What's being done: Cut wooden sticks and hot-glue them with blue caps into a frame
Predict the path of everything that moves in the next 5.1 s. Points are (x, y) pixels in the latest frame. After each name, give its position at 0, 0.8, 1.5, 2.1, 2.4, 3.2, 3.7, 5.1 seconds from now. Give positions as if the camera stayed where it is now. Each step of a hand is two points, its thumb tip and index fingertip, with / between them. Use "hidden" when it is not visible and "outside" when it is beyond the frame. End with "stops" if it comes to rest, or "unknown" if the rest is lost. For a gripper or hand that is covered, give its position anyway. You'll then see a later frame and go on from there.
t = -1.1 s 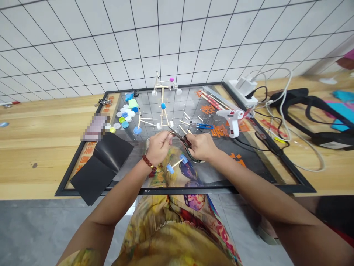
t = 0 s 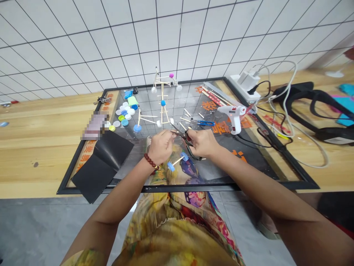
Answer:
dark metal scissors: (186, 140) (184, 139) (186, 134) (184, 136) (180, 139) (189, 137) (193, 127) (189, 133)
short wooden stick: hidden hidden (169, 128) (168, 127) hidden hidden (179, 116) (168, 126)
left hand: (172, 136)/(177, 138) (171, 134)/(174, 139) (175, 130)/(175, 134) (169, 130)/(170, 137) (167, 132)/(170, 133) (178, 127)/(180, 131) (185, 119)/(184, 123) (179, 128)/(177, 128)
right hand: (184, 144)/(187, 140) (181, 141)/(186, 137) (188, 140)/(190, 135) (182, 142)/(185, 140) (177, 140)/(183, 141) (187, 139)/(189, 138) (193, 132)/(196, 129) (186, 136)/(193, 133)

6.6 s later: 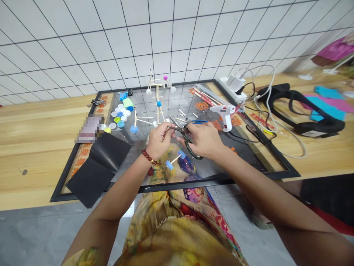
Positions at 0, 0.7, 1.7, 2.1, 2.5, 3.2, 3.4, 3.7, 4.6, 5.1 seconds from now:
dark metal scissors: (185, 134) (185, 133) (186, 138) (186, 138) (198, 125) (190, 135) (189, 135) (188, 136) (193, 134) (190, 136)
short wooden stick: (168, 129) (169, 129) (172, 131) (173, 133) (176, 132) (169, 130) (169, 131) (168, 132) (172, 129) (173, 130)
left hand: (175, 128)/(176, 129) (174, 129)/(177, 130) (174, 131)/(174, 138) (176, 133)/(176, 140) (183, 131)/(183, 134) (180, 130)/(178, 130) stops
right hand: (179, 138)/(187, 135) (179, 138)/(187, 134) (184, 142)/(188, 140) (186, 143)/(189, 139) (193, 128)/(199, 131) (185, 139)/(194, 136) (184, 139)/(193, 136) (183, 141)/(192, 138) (190, 138)/(198, 136) (187, 141)/(195, 138)

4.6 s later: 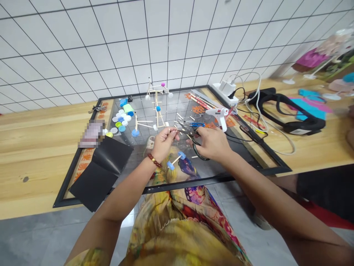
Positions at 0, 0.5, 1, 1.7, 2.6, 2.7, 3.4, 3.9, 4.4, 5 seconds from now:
left hand: (178, 130)/(178, 133) (179, 133)/(179, 133) (179, 134)/(179, 141) (180, 135)/(179, 143) (179, 134)/(179, 138) (178, 134)/(179, 138) (178, 133)/(178, 142) (179, 131)/(181, 135) (179, 133)/(181, 136) (179, 134)/(178, 142)
right hand: (189, 140)/(196, 137) (187, 142)/(194, 139) (187, 143)/(194, 138) (187, 146)/(192, 145) (184, 145)/(192, 142) (183, 146)/(192, 144) (185, 144)/(193, 141) (188, 139)/(196, 139) (187, 143)/(195, 140) (188, 144)/(194, 142)

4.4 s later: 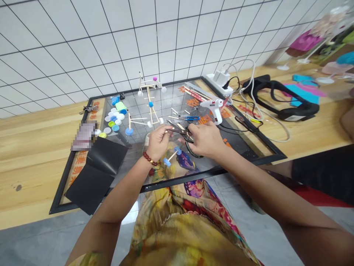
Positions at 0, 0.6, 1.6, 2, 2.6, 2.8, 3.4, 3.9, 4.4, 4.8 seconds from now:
dark metal scissors: (185, 134) (184, 135) (187, 126) (183, 124) (180, 127) stops
short wooden stick: (168, 132) (168, 132) (155, 125) (155, 124) (155, 127) (157, 128) (162, 130) (163, 131) (164, 130) (168, 132)
short wooden stick: hidden hidden (163, 130) (160, 133) (159, 128) (161, 128) (164, 129) (165, 130) (166, 129) (170, 130)
left hand: (172, 129)/(175, 131) (172, 129)/(173, 137) (165, 122)/(167, 126) (163, 121)/(164, 123) (158, 121)/(156, 121) (161, 122)/(159, 121) (169, 126)/(168, 124) (167, 125)/(168, 126) (171, 124)/(169, 129) (177, 131)/(172, 139)
right hand: (182, 138)/(190, 134) (184, 139)/(189, 136) (184, 129)/(193, 128) (179, 130)/(188, 128) (172, 134)/(173, 121) (167, 139)/(166, 123) (168, 142)/(166, 122) (169, 144)/(164, 119) (170, 142)/(166, 116) (172, 129)/(167, 126)

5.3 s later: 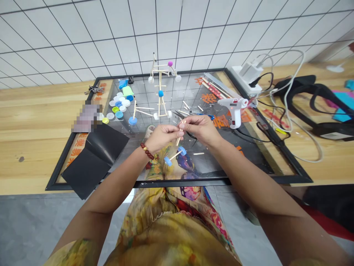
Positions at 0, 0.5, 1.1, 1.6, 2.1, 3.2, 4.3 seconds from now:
stick axle with two blue caps: (175, 156) (175, 156) (175, 156) (175, 156) (175, 156) (175, 156) (159, 126)
short wooden stick: (178, 136) (176, 132) (175, 132) (154, 98) (158, 104) stops
short wooden stick: (181, 129) (180, 131) (179, 132) (199, 120) hidden (198, 122) (188, 136)
left hand: (188, 133)/(183, 138) (187, 132)/(182, 135) (185, 133)/(181, 135) (160, 119)/(163, 121) (158, 126)/(160, 128) (160, 122)/(164, 122) (161, 126)/(162, 128)
right hand: (179, 127)/(180, 127) (177, 126)/(175, 125) (176, 129)/(175, 126) (200, 105)/(201, 115) (191, 127)/(198, 127) (202, 117)/(195, 115) (179, 138)/(179, 139)

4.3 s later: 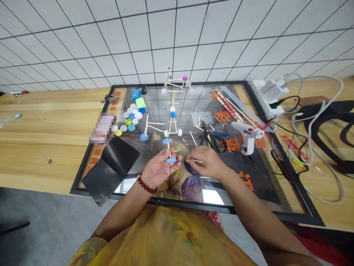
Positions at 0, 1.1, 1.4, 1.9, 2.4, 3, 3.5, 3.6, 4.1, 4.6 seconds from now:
stick axle with two blue caps: (169, 151) (177, 148) (178, 149) (180, 152) (172, 146) (171, 146) (174, 149) (175, 150) (181, 151) (174, 149)
left hand: (171, 150)/(172, 151) (180, 146)/(179, 147) (183, 147)/(180, 149) (185, 152)/(184, 151) (174, 144)/(174, 145) (173, 146)/(173, 147) (176, 147)/(178, 150) (177, 149)/(180, 150) (183, 152)/(184, 150) (176, 149)/(177, 147)
right hand: (188, 161)/(187, 161) (196, 148)/(197, 150) (191, 153)/(190, 143) (203, 142)/(201, 143) (190, 152)/(187, 151) (191, 155)/(190, 145) (203, 146)/(199, 146) (200, 144)/(199, 145) (191, 151)/(190, 155) (194, 152)/(193, 147)

